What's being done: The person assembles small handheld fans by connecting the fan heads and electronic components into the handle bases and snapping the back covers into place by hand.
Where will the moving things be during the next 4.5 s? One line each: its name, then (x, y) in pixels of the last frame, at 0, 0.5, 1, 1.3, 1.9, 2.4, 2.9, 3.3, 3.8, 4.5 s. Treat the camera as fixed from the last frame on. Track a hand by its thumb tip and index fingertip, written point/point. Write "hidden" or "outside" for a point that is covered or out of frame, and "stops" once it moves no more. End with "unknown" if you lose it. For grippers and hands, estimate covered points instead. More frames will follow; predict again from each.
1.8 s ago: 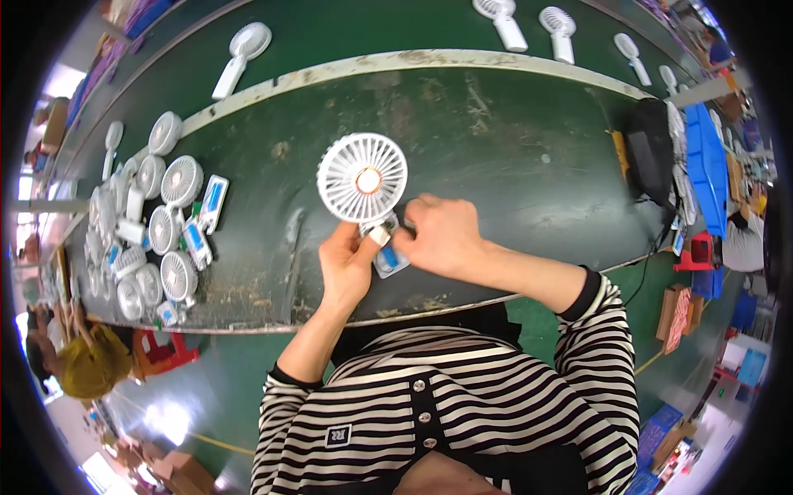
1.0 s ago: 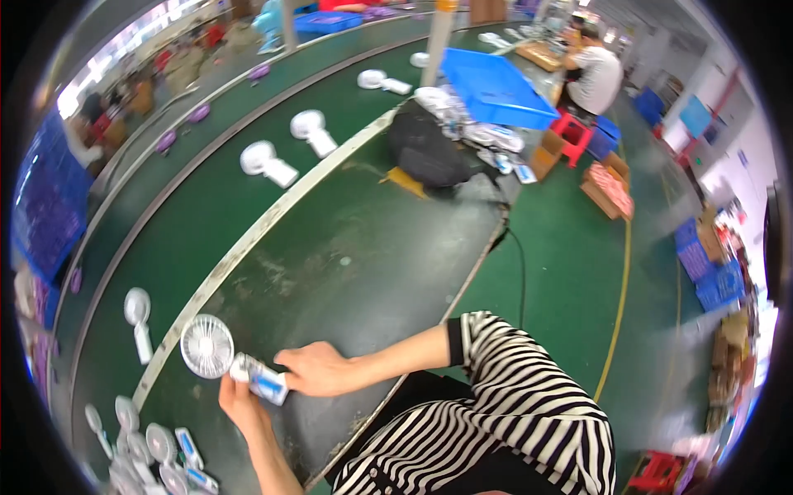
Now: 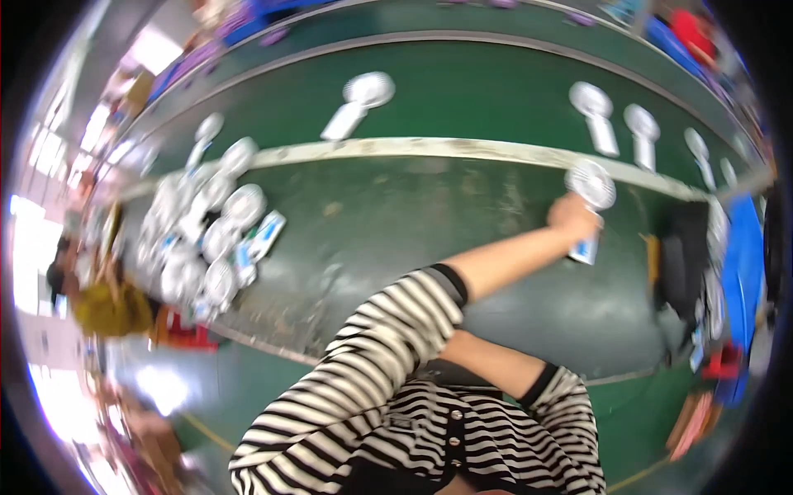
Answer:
round white fan head: (244, 205) (244, 205) (265, 207) (384, 260) (493, 262) (490, 237) (500, 235) (474, 261) (449, 282) (422, 272)
white fan handle with blue battery: (265, 235) (265, 235) (286, 260) (302, 279) (404, 310) (417, 305) (423, 304) (401, 320) (396, 323) (407, 332)
left hand: (593, 221)/(581, 216) (295, 192)/(260, 175) (291, 216)/(249, 190) (408, 279)/(369, 233) (403, 339)/(418, 301) (411, 324)/(423, 296) (407, 320)/(422, 298) (397, 308)/(412, 307) (403, 315)/(405, 308) (413, 311)/(419, 306)
right hand: (386, 345)/(374, 322) (399, 319)/(393, 313) (407, 300)/(403, 291) (411, 285)/(424, 248) (502, 274)/(516, 247) (507, 248)/(504, 234) (513, 244)/(514, 233) (499, 268)/(489, 247) (472, 286)/(466, 259) (437, 271)/(433, 255)

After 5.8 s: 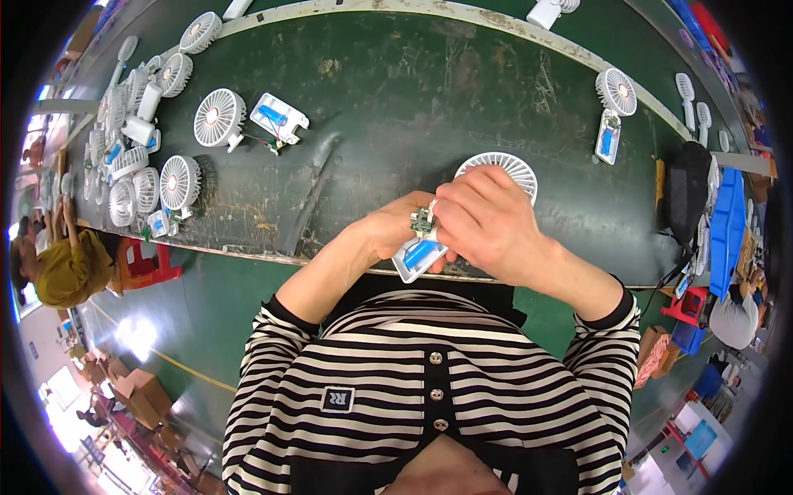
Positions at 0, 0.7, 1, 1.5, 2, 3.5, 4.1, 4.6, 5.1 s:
round white fan head: (498, 183) (508, 199) (528, 197) (540, 194) (511, 204) (442, 129) (441, 133) stops
white fan handle with blue battery: (420, 251) (423, 258) (425, 264) (432, 264) (431, 267) (443, 218) stops
left hand: (456, 221)/(458, 230) (466, 230)/(465, 236) (454, 241)/(458, 228) (446, 220)/(454, 227) (465, 232)/(467, 243) (432, 167)/(450, 175) (435, 169)/(453, 181) (446, 190)/(453, 194) (445, 194)/(450, 199)
right hand: (445, 243)/(444, 210) (453, 267)/(441, 235) (437, 275)/(432, 241) (448, 269)/(450, 245) (450, 264)/(444, 237) (475, 188)/(471, 178) (474, 197)/(467, 182) (467, 207)/(464, 193) (463, 208)/(462, 198)

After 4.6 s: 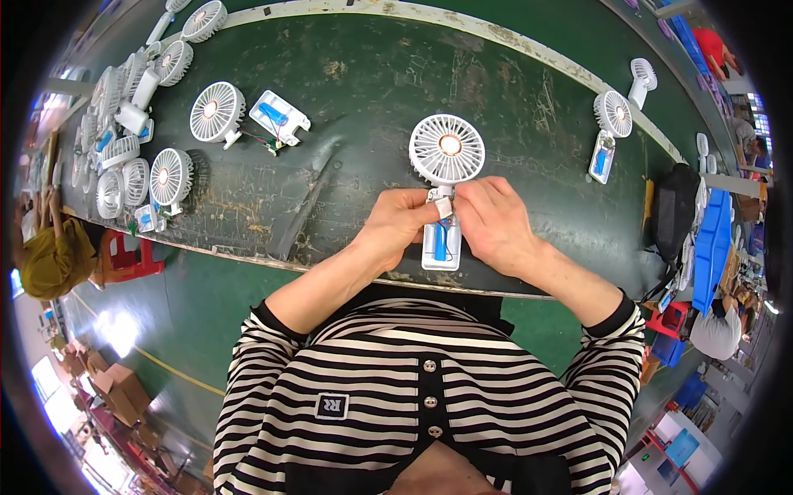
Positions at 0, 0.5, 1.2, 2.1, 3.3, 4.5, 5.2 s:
round white fan head: (446, 150) (449, 151) (438, 129) (482, 99) (624, 117) stops
white fan handle with blue battery: (441, 235) (442, 233) (432, 207) (478, 187) (608, 157) stops
round white fan head: (217, 113) (217, 113) (217, 113) (217, 113) (217, 113) (497, 130) (516, 131)
white fan handle with blue battery: (279, 118) (279, 118) (279, 118) (279, 118) (279, 118) (420, 159) (432, 195)
left hand: (445, 202)/(450, 206) (443, 205)/(447, 210) (425, 191)/(427, 175) (461, 158)/(465, 146) (291, 71)/(260, 55) (406, 158)/(416, 112) (434, 191)/(449, 181)
right hand: (465, 220)/(463, 207) (461, 221)/(461, 211) (458, 187)/(453, 188) (476, 170)/(483, 152) (532, 192)/(543, 173) (502, 143)/(499, 121) (539, 149)/(509, 123)

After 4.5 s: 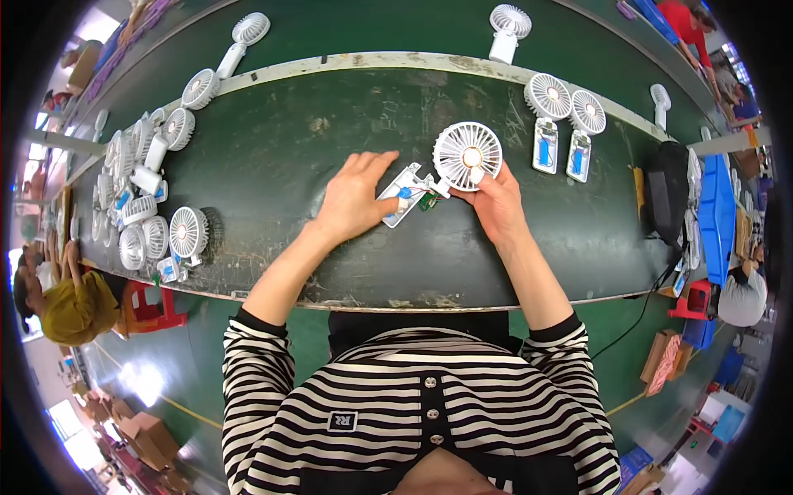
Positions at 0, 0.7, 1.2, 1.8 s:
round white fan head: (467, 156) (477, 155) (467, 162) (490, 151)
white fan handle with blue battery: (403, 196) (416, 226) (395, 217) (390, 205)
left hand: (391, 197)/(394, 153) (417, 222)/(432, 211) (404, 200)/(407, 196) (407, 192)/(402, 179)
right hand: (474, 167)/(471, 147) (506, 166)/(476, 147) (477, 178)/(472, 156) (498, 171)/(490, 155)

